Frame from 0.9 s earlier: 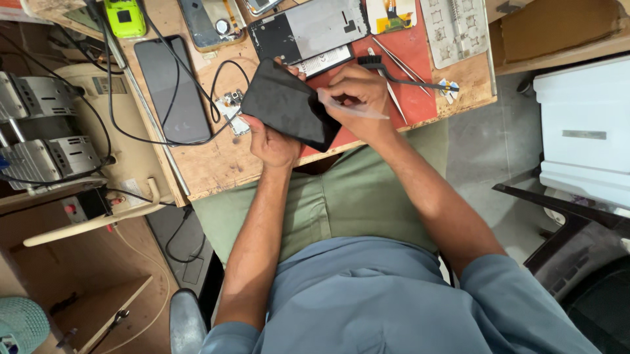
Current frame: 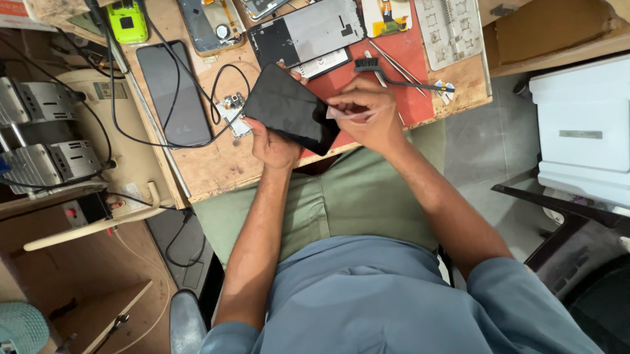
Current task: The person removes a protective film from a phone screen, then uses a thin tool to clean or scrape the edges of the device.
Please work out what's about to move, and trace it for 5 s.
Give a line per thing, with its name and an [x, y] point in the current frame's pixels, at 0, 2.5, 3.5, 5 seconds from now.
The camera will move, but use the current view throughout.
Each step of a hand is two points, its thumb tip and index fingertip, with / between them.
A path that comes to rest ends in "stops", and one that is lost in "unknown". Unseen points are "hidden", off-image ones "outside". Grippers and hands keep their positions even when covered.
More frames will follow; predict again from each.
black smartphone: [291, 109] [318, 125] [321, 130] [324, 129]
light blue needle-tip bottle: hidden outside [366, 115] hidden
left hand: [246, 116]/[275, 79] [300, 161]/[281, 100] [295, 163]/[276, 108] [297, 166]/[277, 110]

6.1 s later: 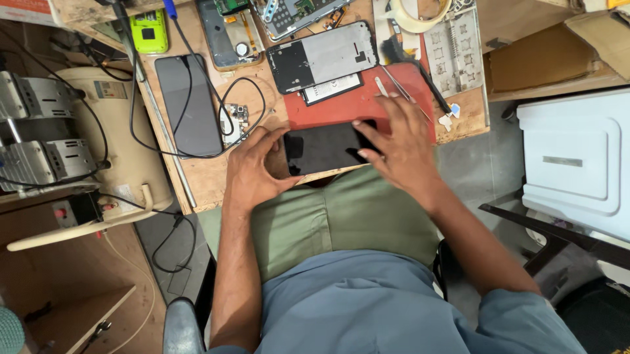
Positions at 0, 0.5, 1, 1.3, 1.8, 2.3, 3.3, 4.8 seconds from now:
black smartphone: [331, 148] [327, 150] [333, 146] [331, 147] [329, 151] [308, 132] [310, 133] [313, 135]
clear plastic film: hidden hidden hidden hidden [423, 88] [383, 132] [367, 105] [370, 108]
left hand: [301, 180]/[286, 128] [305, 179]/[289, 129] [303, 177]/[287, 130] [301, 178]/[286, 130] [307, 179]/[294, 124] [273, 148]/[282, 92] [280, 153]/[288, 96] [284, 156]/[287, 98]
right hand: [358, 155]/[355, 124] [329, 154]/[324, 124] [426, 135]/[427, 119] [424, 145]/[430, 129] [397, 86]/[402, 87] [347, 123]/[350, 116] [338, 122]/[337, 116] [339, 122]/[339, 117]

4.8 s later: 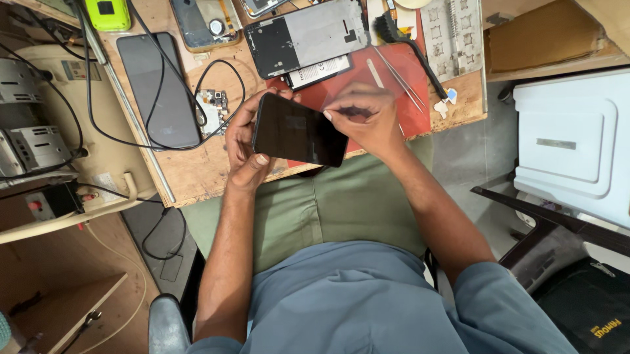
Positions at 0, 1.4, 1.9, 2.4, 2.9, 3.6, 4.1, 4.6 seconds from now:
clear plastic film: [362, 98] [356, 108] [348, 110] [343, 106] [355, 100] [369, 107] [382, 121] [378, 125]
left hand: [268, 156]/[271, 89] [272, 165]/[276, 100] stops
right hand: [329, 113]/[329, 108] [320, 114]/[323, 111] [309, 111]/[313, 109] [307, 111]/[312, 106] [319, 115]/[324, 111] [339, 121]/[342, 118] [343, 123]/[347, 118] [341, 123]/[341, 119]

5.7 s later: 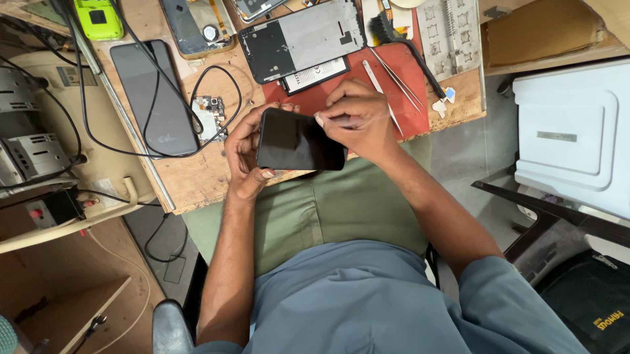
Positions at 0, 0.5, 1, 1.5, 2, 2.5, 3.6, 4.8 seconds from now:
clear plastic film: [356, 118] [345, 91] [342, 92] [341, 96] [324, 164] [309, 166] [317, 155] [388, 101]
left hand: [274, 170]/[276, 104] [260, 159]/[275, 102] [221, 123]/[269, 104] [223, 123]/[265, 106] [230, 123]/[261, 106] [235, 124]/[266, 106] stops
right hand: [320, 118]/[323, 113] [326, 118]/[325, 113] [322, 124]/[323, 120] [321, 124]/[320, 121] [315, 127]/[317, 120] [304, 123]/[305, 118] [312, 125]/[316, 123] [358, 121]/[353, 114]

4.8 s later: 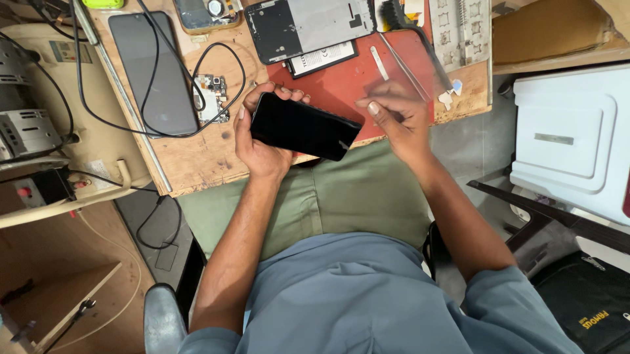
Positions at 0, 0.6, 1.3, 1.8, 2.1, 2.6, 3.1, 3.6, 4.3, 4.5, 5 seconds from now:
clear plastic film: [399, 90] [367, 142] [379, 108] [352, 156] [360, 158] [358, 157] [357, 158] [366, 133] [348, 136] [341, 137] [326, 136]
right hand: [367, 109]/[362, 102] [342, 112]/[350, 107] [346, 113]/[348, 107] [344, 113]/[350, 108] [344, 115]/[350, 111] [344, 115]/[350, 111] [344, 116]/[349, 112] [341, 115]/[343, 107] [332, 112]/[334, 102] [328, 110]/[331, 102] [318, 105]/[325, 99]

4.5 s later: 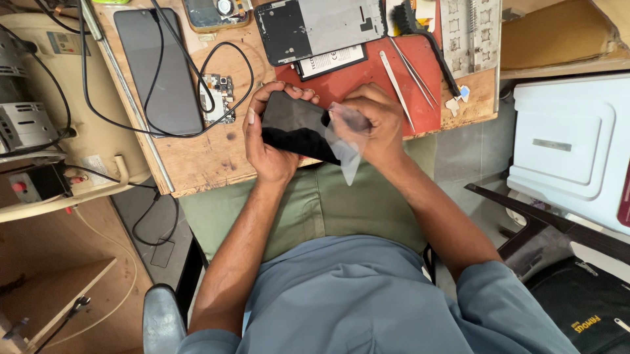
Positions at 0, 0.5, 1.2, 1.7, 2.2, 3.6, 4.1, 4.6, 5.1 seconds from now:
clear plastic film: [348, 142] [332, 141] [323, 140] [320, 142] [329, 144] [380, 149] [397, 102] [397, 83] [472, 110]
right hand: [335, 115]/[339, 106] [325, 110]/[333, 104] [317, 107]/[325, 101] [316, 108]/[321, 99] [327, 114]/[334, 109] [365, 124]/[366, 117] [374, 110]/[386, 80] [404, 126]/[404, 74] [450, 103]/[462, 101]

